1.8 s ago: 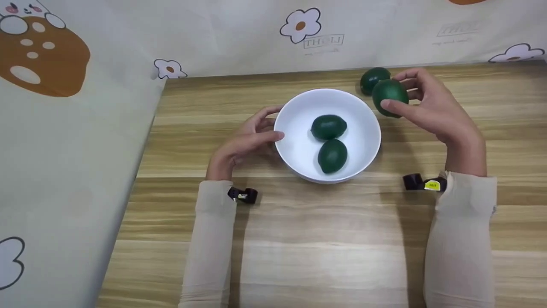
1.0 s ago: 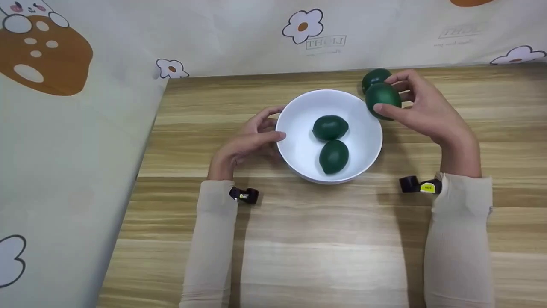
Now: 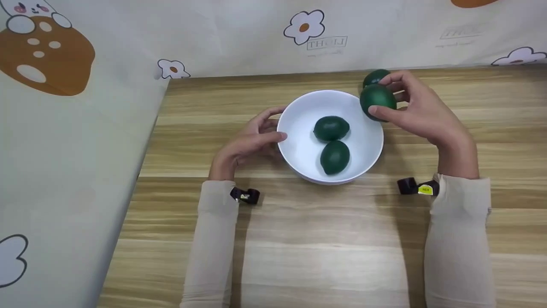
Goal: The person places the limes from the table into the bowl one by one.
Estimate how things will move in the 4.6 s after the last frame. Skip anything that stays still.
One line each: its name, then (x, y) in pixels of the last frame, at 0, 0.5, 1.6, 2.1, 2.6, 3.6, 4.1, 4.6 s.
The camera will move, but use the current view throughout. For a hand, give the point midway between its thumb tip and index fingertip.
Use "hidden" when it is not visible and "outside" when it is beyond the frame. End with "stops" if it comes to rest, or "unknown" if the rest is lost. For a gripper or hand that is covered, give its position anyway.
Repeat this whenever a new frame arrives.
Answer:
green lime: (378, 102) (376, 102) (370, 103) (367, 104) (354, 108) (340, 116) (334, 118) (332, 120)
right hand: (371, 100) (369, 101) (363, 102) (359, 102) (348, 106) (331, 114) (326, 118) (323, 121)

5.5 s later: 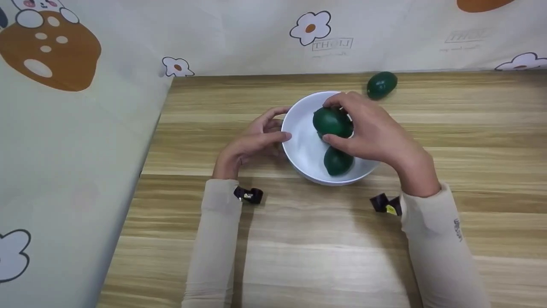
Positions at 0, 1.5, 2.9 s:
green lime: (332, 124) (316, 152) (316, 152)
right hand: (321, 127) (328, 120) (347, 101)

